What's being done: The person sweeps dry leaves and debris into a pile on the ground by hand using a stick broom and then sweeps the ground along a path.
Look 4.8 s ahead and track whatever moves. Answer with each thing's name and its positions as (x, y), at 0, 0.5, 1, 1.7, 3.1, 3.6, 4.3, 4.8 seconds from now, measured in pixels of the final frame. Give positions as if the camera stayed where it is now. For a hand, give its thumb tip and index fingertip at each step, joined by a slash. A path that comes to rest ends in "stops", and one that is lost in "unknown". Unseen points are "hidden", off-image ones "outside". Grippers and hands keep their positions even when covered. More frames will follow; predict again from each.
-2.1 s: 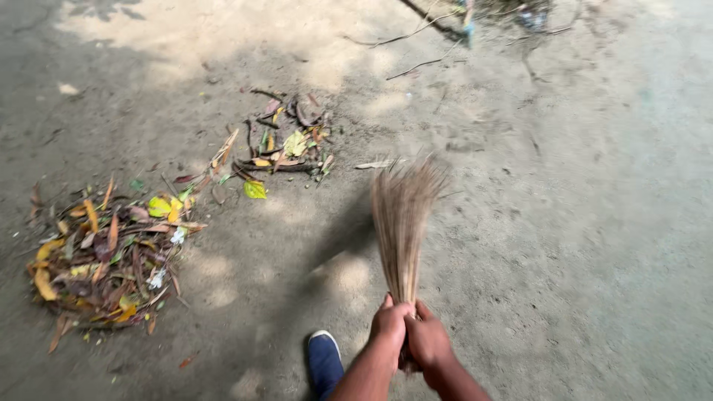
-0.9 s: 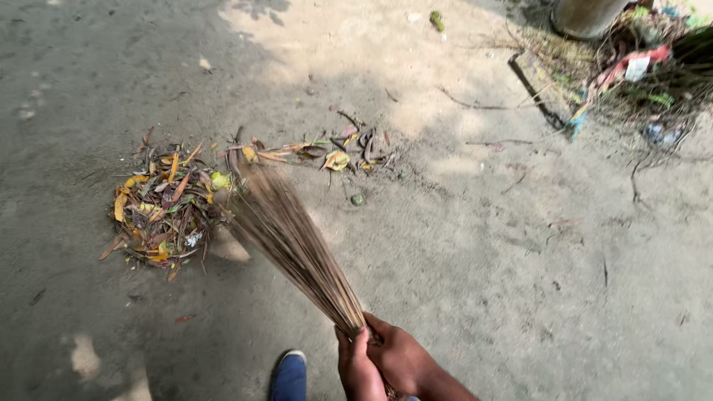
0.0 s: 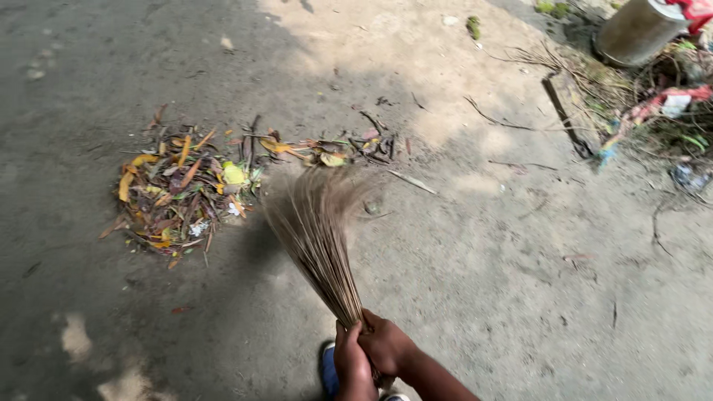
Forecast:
stick broom: (328, 265) (307, 234) (427, 205) (369, 227) (312, 210) (306, 233) (296, 264) (398, 158)
left hand: (356, 322)/(354, 310) (356, 306)/(340, 292) (433, 259)/(423, 243) (407, 293)/(381, 289) (359, 251)/(347, 252) (360, 283)/(338, 282) (353, 315)/(335, 319) (437, 213)/(406, 210)
right hand: (355, 334)/(356, 323) (354, 317)/(364, 288) (427, 270)/(430, 257) (421, 298)/(417, 278) (365, 256)/(360, 236) (369, 301)/(360, 272) (363, 330)/(351, 317) (444, 228)/(433, 211)

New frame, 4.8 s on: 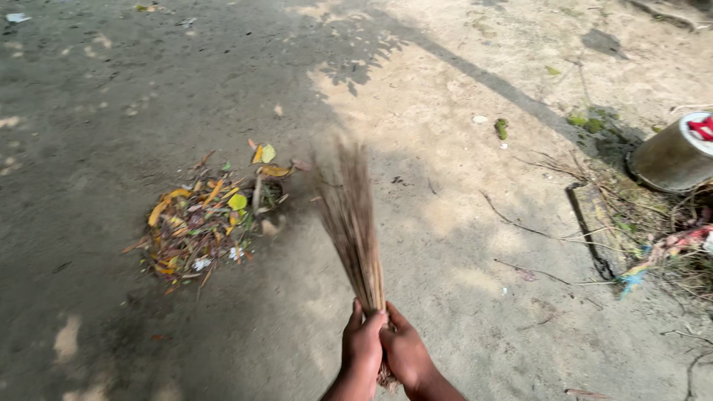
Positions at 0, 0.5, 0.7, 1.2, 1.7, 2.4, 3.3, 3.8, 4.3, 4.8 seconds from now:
stick broom: (359, 251) (408, 257) (351, 243) (372, 206) (348, 215) (408, 177) (281, 187) (266, 183) (276, 243) (248, 178)
left hand: (381, 313)/(361, 301) (417, 303)/(415, 294) (374, 290)/(368, 287) (390, 255)/(376, 253) (394, 242)/(385, 244) (416, 204)/(416, 208) (324, 202)/(317, 218) (317, 202)/(313, 218) (317, 268)/(326, 269) (267, 197)/(282, 215)
right hand: (381, 330)/(383, 308) (416, 308)/(416, 301) (374, 287)/(368, 284) (386, 266)/(390, 256) (400, 258)/(403, 254) (417, 203)/(411, 209) (329, 204)/(322, 199) (321, 199)/(322, 196) (311, 256)/(310, 264) (282, 188)/(295, 201)

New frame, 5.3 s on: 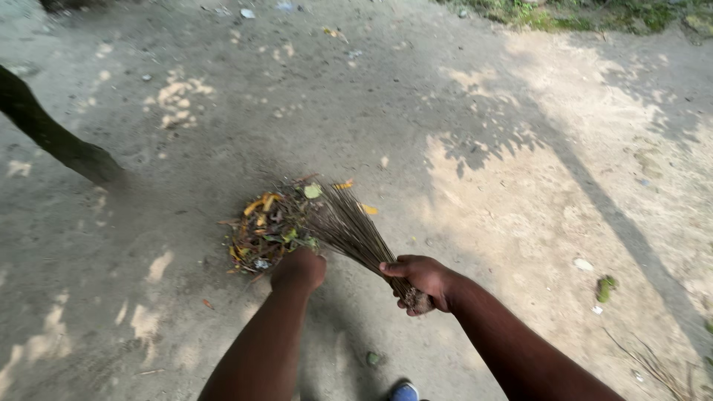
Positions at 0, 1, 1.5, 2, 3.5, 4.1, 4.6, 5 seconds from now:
stick broom: (362, 243) (379, 174) (364, 177) (374, 113) outside outside outside outside
left hand: (321, 251)/(312, 259) (307, 200)/(300, 194) (327, 174)/(316, 169) (347, 121)/(335, 128) outside outside outside outside
right hand: (381, 266)/(386, 276) (423, 200)/(421, 194) (397, 200)/(398, 194) (418, 107)/(414, 114) outside outside outside outside

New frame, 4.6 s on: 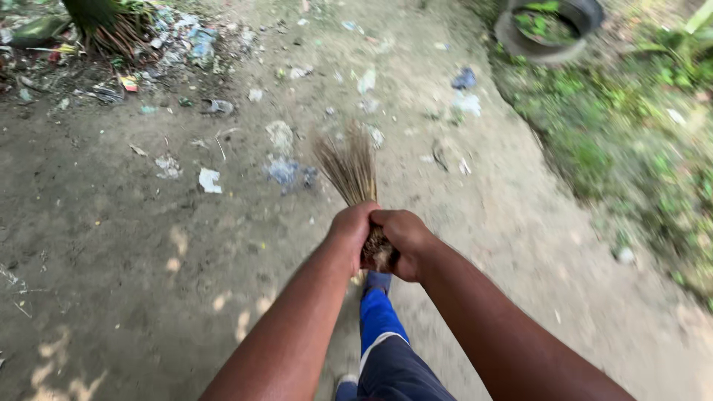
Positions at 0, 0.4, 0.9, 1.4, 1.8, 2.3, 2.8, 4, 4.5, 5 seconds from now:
stick broom: (356, 189) (362, 55) outside (341, 14) (316, 12) (346, 23) outside (416, 2) outside outside
left hand: (379, 208)/(385, 217) (380, 71)/(386, 81) (343, 15)/(356, 25) (366, 25)/(373, 32) (350, 33)/(338, 50) (365, 43)/(354, 49) (386, 20)/(382, 32) (391, 20)/(388, 31) outside outside
right hand: (369, 214)/(356, 227) (377, 76)/(368, 89) (344, 19)/(341, 29) (361, 19)/(354, 26) (353, 23)/(348, 25) (368, 55)/(370, 49) (382, 11)/(381, 15) (387, 36)/(390, 42) outside outside

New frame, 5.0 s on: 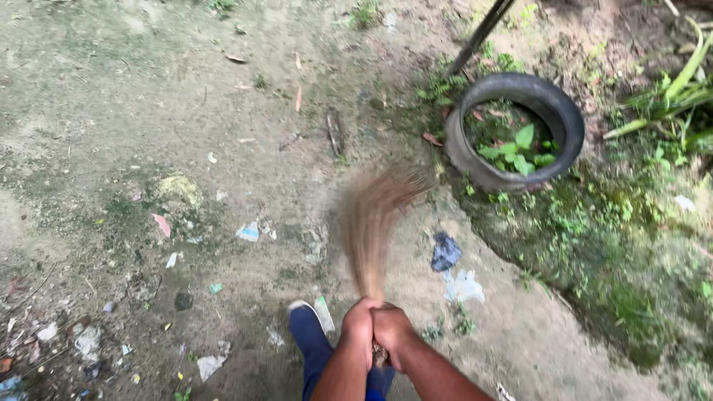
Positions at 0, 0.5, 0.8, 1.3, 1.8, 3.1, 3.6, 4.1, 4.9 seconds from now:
stick broom: (369, 251) (236, 183) (309, 169) (199, 108) (264, 113) (258, 29) (233, 35) outside (325, 53)
left hand: (375, 299)/(385, 306) (300, 255)/(300, 246) (303, 230)/(312, 230) (261, 161)/(270, 157) (294, 148)/(306, 146) (270, 88)/(277, 87) (259, 75)/(268, 76) (295, 45)/(304, 57) (319, 111)/(327, 112)
right hand: (372, 309)/(364, 311) (296, 260)/(289, 247) (305, 239)/(304, 237) (263, 167)/(259, 165) (290, 143)/(287, 151) (280, 106)/(283, 99) (258, 69)/(255, 72) (291, 50)/(290, 54) (304, 102)/(314, 99)

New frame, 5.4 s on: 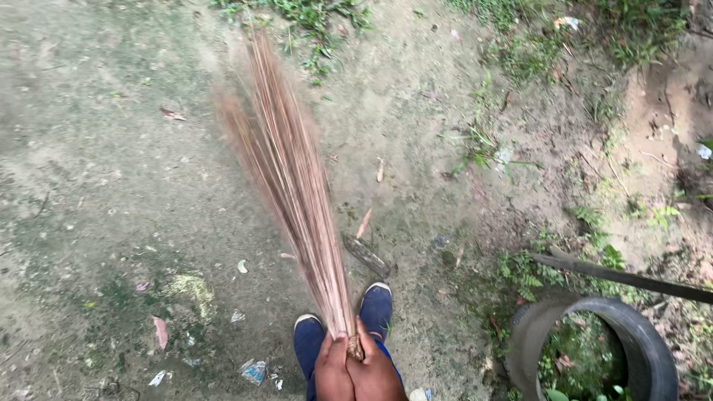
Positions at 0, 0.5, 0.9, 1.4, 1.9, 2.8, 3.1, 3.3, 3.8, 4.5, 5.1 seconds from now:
stick broom: (304, 212) (245, 247) (103, 266) (255, 333) (285, 314) (218, 279) (246, 196) (176, 216) (152, 310) (24, 326) (88, 317)
left hand: (340, 338)/(346, 322) (277, 307)/(296, 305) (213, 365)/(227, 339) (324, 342)/(333, 332) (383, 304)/(381, 292) (290, 268)/(305, 258) (281, 249)/(290, 243) (258, 278)/(257, 269) (223, 314)/(239, 303) (111, 318)/(133, 309) (201, 297)/(202, 288)
right hand: (347, 350)/(359, 321) (273, 317)/(273, 316) (212, 384)/(218, 333) (325, 357)/(313, 346) (389, 314)/(374, 291) (295, 276)/(290, 274) (275, 265)/(287, 238) (253, 297)/(261, 252) (237, 326)/(235, 323) (96, 334)/(114, 331) (201, 304)/(201, 287)

